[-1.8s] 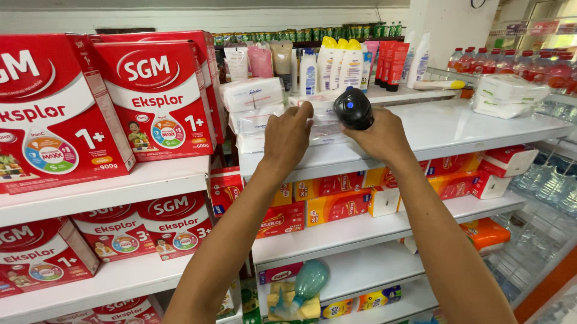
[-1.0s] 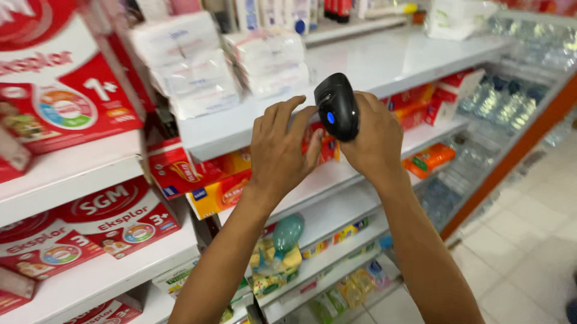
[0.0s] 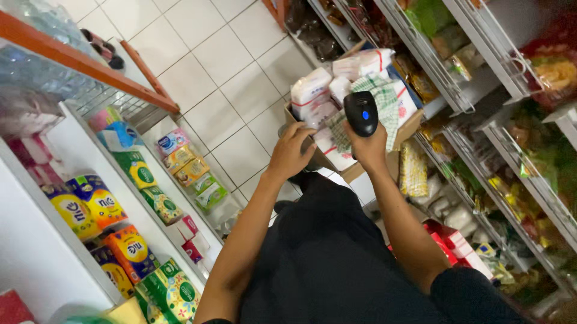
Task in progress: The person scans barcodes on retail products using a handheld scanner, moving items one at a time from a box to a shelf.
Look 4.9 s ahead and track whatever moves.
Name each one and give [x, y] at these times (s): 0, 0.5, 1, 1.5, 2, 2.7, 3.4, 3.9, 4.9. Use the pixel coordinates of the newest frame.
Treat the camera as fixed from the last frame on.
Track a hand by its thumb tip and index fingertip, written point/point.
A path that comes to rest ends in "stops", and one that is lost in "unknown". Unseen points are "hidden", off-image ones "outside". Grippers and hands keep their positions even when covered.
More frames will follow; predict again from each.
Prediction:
black handheld barcode scanner: [362, 113] [390, 131] [445, 142] [441, 141] [334, 161] [389, 135] [366, 154] [355, 152] [339, 145]
green and white checkered cloth: [379, 106] [371, 124] [405, 136] [397, 139] [344, 125] [357, 151] [351, 163] [338, 170] [347, 184]
white Selection cotton pack with red stripe: [334, 148] [334, 148] [365, 134] [361, 126] [306, 144] [315, 173] [359, 193] [332, 201] [327, 190]
left hand: [316, 146]/[314, 132] [344, 149]/[345, 140] [350, 147]/[344, 126] [340, 135]/[335, 133] [315, 160]/[298, 135] [283, 173]/[287, 159] [318, 168]/[337, 159] [298, 184]/[313, 165] [290, 191]/[287, 182]
right hand: [345, 124]/[355, 120] [373, 139]/[385, 132] [419, 148]/[433, 132] [410, 155]/[419, 136] [339, 170]/[337, 142] [371, 156]/[373, 145] [356, 172]/[356, 158] [361, 165]/[355, 146] [331, 175]/[332, 164]

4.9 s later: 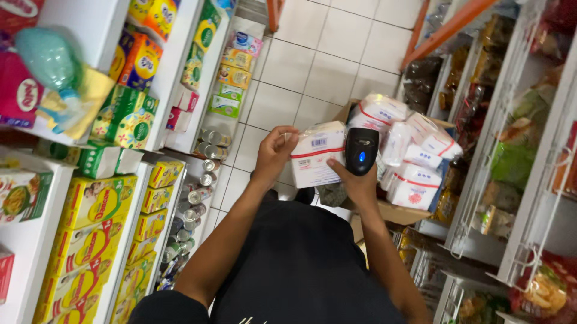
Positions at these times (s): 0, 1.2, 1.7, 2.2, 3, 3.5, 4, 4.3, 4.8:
black handheld barcode scanner: [362, 150] [176, 139] [180, 75] outside hidden hidden hidden hidden outside
white Selection cotton pack with red stripe: [318, 155] [132, 108] [80, 87] outside hidden hidden hidden hidden hidden
left hand: [291, 137]/[296, 131] [142, 121]/[129, 103] [89, 125]/[63, 108] outside unknown
right hand: [331, 162]/[340, 157] [160, 157]/[170, 152] [160, 98]/[172, 79] outside unknown

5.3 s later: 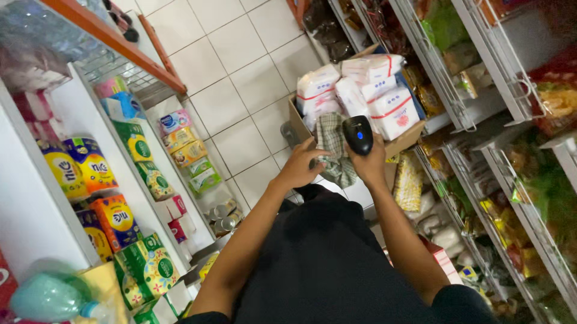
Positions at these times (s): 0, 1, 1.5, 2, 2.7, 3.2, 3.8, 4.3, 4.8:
black handheld barcode scanner: [358, 135] [428, 146] [402, 125] [368, 120] [385, 128] [362, 146] [347, 144] [373, 117] [322, 161]
green and white checkered cloth: [334, 148] [377, 143] [369, 116] [343, 125] [350, 133] [335, 154] [341, 106] [342, 126] [364, 130]
white Selection cotton pack with red stripe: [352, 96] [363, 83] [344, 106] [311, 133] [308, 154] [309, 139] [315, 149] [305, 141] [296, 138]
left hand: [324, 166]/[327, 152] [372, 118]/[376, 93] [344, 142]/[341, 120] [320, 154]/[303, 133] [276, 131]/[300, 124] [305, 127]/[319, 126] [303, 134]/[303, 129] [294, 140]/[288, 130] [294, 144]/[282, 135]
right hand: [344, 143]/[355, 132] [403, 146]/[424, 138] [373, 132]/[391, 123] [340, 132]/[350, 125] [366, 153]/[376, 125] [347, 167]/[353, 142] [341, 161]/[348, 131] [356, 126]/[368, 117] [317, 181]/[320, 170]

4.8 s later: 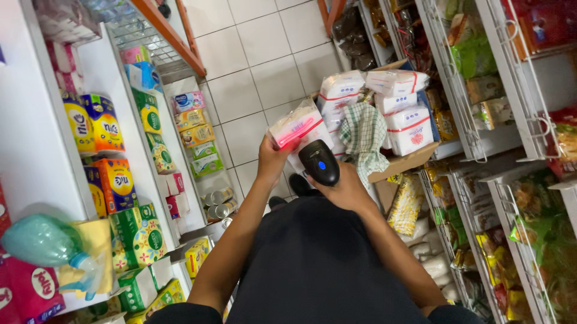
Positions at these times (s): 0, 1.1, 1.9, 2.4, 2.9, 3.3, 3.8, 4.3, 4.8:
black handheld barcode scanner: [319, 162] [229, 108] hidden hidden hidden hidden hidden outside [304, 74]
white Selection cotton pack with red stripe: [299, 133] [100, 173] hidden hidden hidden hidden hidden hidden hidden
left hand: [295, 140]/[287, 128] [168, 210]/[129, 194] unknown
right hand: [309, 180]/[315, 170] [218, 133]/[207, 109] unknown

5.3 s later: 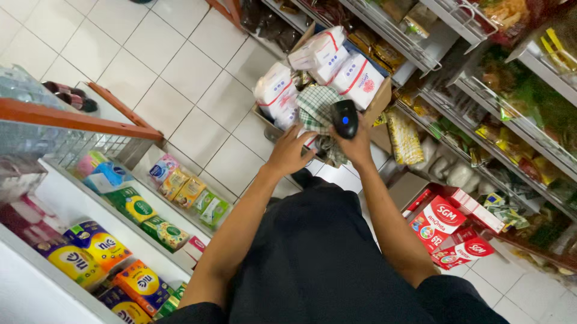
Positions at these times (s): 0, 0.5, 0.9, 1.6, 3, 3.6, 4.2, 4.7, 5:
black handheld barcode scanner: [344, 119] [358, 125] [364, 132] [322, 120] [336, 137] [324, 151] [310, 142] [289, 153] [262, 182]
green and white checkered cloth: [318, 112] [325, 128] [329, 140] [319, 150] [335, 169] [331, 173] [317, 112] [331, 133] [331, 133]
white Selection cotton pack with red stripe: [273, 86] [273, 86] [285, 101] [281, 141] [298, 161] [279, 167] [288, 183] [278, 199] [225, 230]
left hand: [315, 152]/[315, 133] [298, 137]/[290, 125] [287, 118]/[263, 103] [299, 151]/[282, 143] [284, 139]/[295, 132] [269, 154]/[281, 142] [272, 161]/[285, 150] [281, 195]/[244, 184] [242, 218]/[204, 222]
right hand: [332, 129]/[343, 115] [344, 139]/[348, 131] [351, 146]/[353, 130] [305, 139]/[312, 116] [325, 160]/[322, 141] [323, 167]/[315, 148] [302, 160]/[303, 151] [281, 168]/[280, 152] [262, 204]/[263, 193]

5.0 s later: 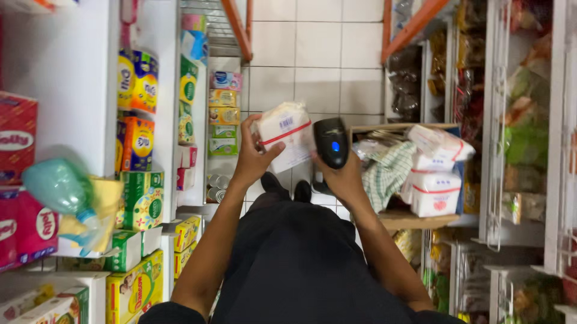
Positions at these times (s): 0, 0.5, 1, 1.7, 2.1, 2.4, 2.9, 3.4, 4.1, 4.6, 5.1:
black handheld barcode scanner: [331, 142] [254, 133] [237, 97] outside outside outside hidden hidden hidden hidden outside
white Selection cotton pack with red stripe: [286, 136] [215, 100] [164, 83] outside outside hidden hidden hidden hidden hidden hidden
left hand: [283, 145]/[261, 115] [230, 121]/[204, 95] [190, 110]/[153, 80] [105, 28]/outside outside unknown
right hand: [312, 154]/[321, 150] [241, 148]/[251, 149] [220, 111]/[226, 107] outside outside outside unknown

